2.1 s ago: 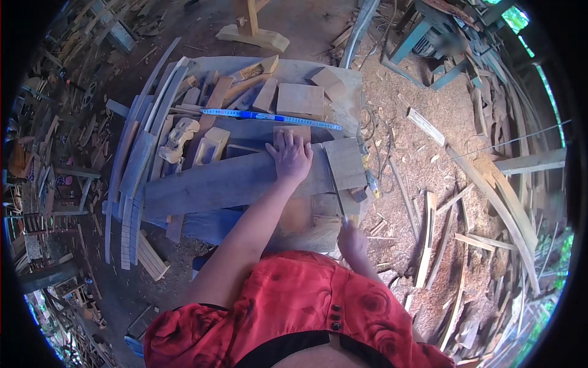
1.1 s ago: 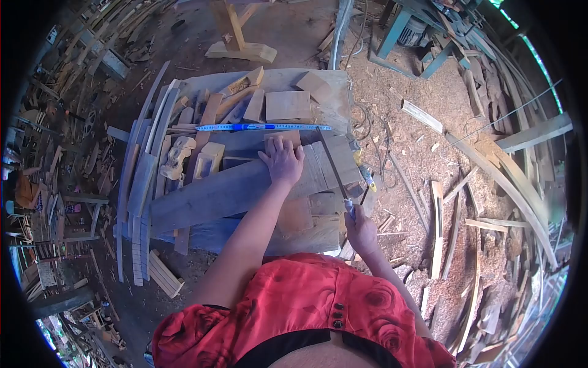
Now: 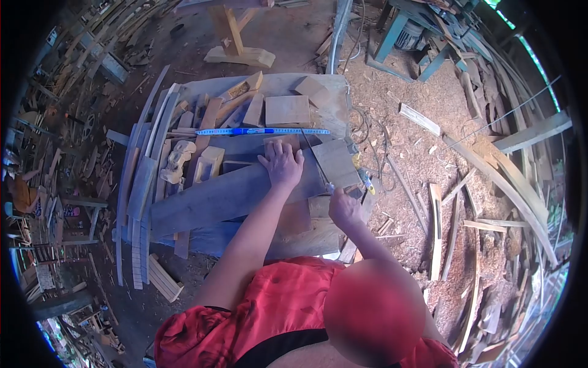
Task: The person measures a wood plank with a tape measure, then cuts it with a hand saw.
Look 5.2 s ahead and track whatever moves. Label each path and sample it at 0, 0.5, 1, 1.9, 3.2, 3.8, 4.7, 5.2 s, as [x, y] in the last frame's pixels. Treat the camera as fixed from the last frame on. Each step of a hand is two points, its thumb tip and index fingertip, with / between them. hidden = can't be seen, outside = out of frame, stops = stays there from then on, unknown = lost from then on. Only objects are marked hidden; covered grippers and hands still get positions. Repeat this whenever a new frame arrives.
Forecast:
hand saw with cloth-wrapped handle: [322, 169] [323, 174] [324, 179] [325, 180] [341, 187] [320, 181] stops
right hand: [335, 200]/[338, 196] [335, 203]/[338, 203] [335, 207]/[339, 206] [335, 204]/[340, 205] [352, 215]/[357, 211] [372, 239]/[375, 241] [308, 265]/[306, 268] [299, 259]/[297, 262]

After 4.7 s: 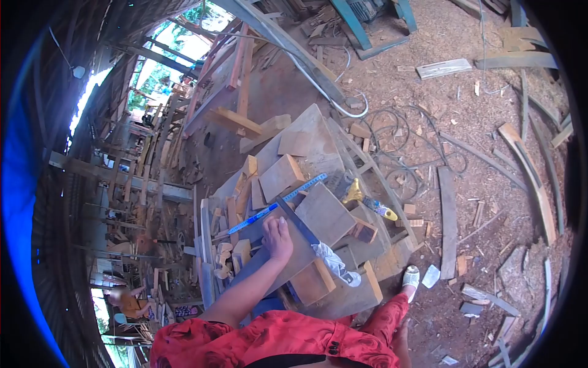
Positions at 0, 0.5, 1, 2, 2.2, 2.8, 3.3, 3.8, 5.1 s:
hand saw with cloth-wrapped handle: [313, 241] [313, 241] [313, 241] [313, 241] [313, 241] [313, 241] [313, 241] [313, 241] [306, 229]
left hand: [281, 221]/[279, 223] [284, 220]/[281, 222] [286, 220]/[281, 222] [286, 220]/[281, 223] [286, 221]/[282, 223] [287, 220]/[282, 223] [285, 220]/[280, 223] [278, 225]/[272, 226] [273, 226]/[267, 225]
right hand: [384, 310]/[388, 311] [377, 304]/[380, 306] [375, 304]/[378, 306] [383, 305]/[386, 308] [384, 304]/[387, 307] [388, 310]/[390, 314] [431, 290]/[434, 289] [365, 289]/[373, 276] [323, 260]/[318, 243]

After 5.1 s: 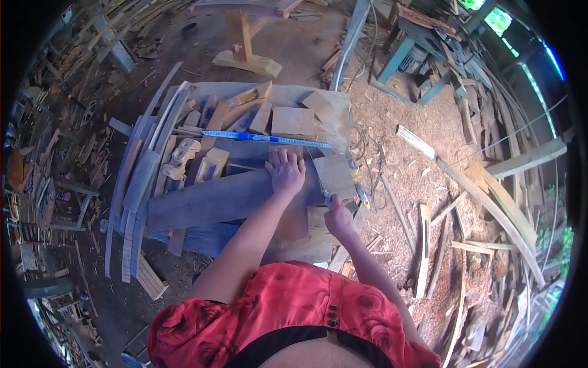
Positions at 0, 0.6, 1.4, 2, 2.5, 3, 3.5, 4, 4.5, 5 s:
hand saw with cloth-wrapped handle: [320, 180] [329, 188] [320, 178] [325, 192] [329, 200] [329, 201] [327, 196] [322, 181] [321, 178] [319, 174]
right hand: [331, 211]/[334, 197] [335, 212]/[341, 208] [330, 207]/[334, 204] [332, 220]/[336, 217] [336, 227]/[340, 227] [336, 231]/[341, 229] [333, 224]/[339, 224] [328, 206]/[332, 206] [329, 203]/[333, 201] [327, 202]/[331, 202]

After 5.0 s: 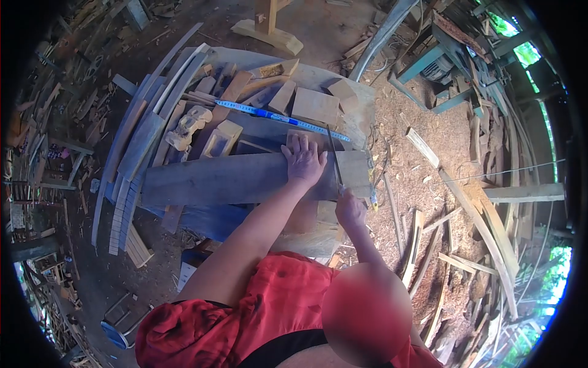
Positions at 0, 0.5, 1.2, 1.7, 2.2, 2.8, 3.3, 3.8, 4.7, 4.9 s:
hand saw with cloth-wrapped handle: [337, 168] [339, 176] [345, 195] [343, 191] [340, 176] [340, 181] [343, 195] [345, 202] [343, 198] [342, 185]
right hand: [342, 200]/[346, 200] [344, 200]/[348, 203] [350, 231]/[353, 231] [347, 220]/[350, 221] [344, 203]/[348, 202] [343, 207]/[348, 206] [346, 224]/[350, 224] [347, 232]/[351, 230] [347, 230]/[350, 229] [344, 217]/[347, 214]

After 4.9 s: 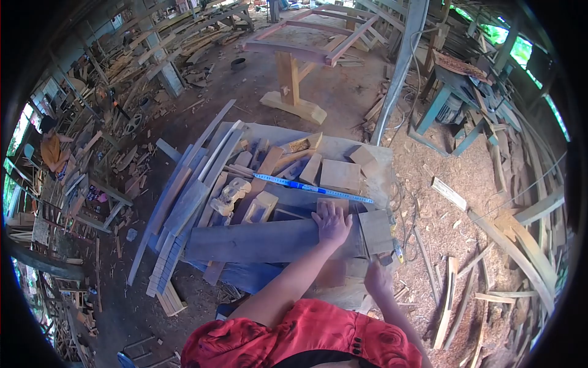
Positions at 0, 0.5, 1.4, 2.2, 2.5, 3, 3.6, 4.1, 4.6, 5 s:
hand saw with cloth-wrapped handle: [366, 242] [363, 246] [369, 241] [367, 240] [366, 239] [370, 249] [367, 243] [369, 254] stops
right hand: [369, 270]/[372, 267] [364, 272]/[368, 272] [377, 271]/[381, 267] [374, 267]/[378, 264] [375, 269]/[377, 265] [378, 275]/[381, 276] [375, 270]/[378, 268] [374, 279]/[377, 279] [373, 277]/[376, 276] [373, 277]/[375, 274]

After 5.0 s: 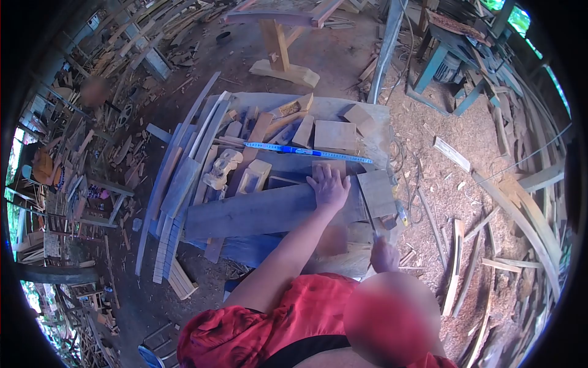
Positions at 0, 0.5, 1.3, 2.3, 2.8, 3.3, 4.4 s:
hand saw with cloth-wrapped handle: [369, 215] [369, 215] [363, 195] [372, 221] [371, 220] [368, 209] [367, 202]
right hand: [376, 243]/[378, 240] [376, 240]/[380, 241] [373, 223]/[375, 223] [377, 248]/[380, 249] [376, 246]/[379, 246] [375, 237]/[376, 238] [374, 230]/[374, 224]

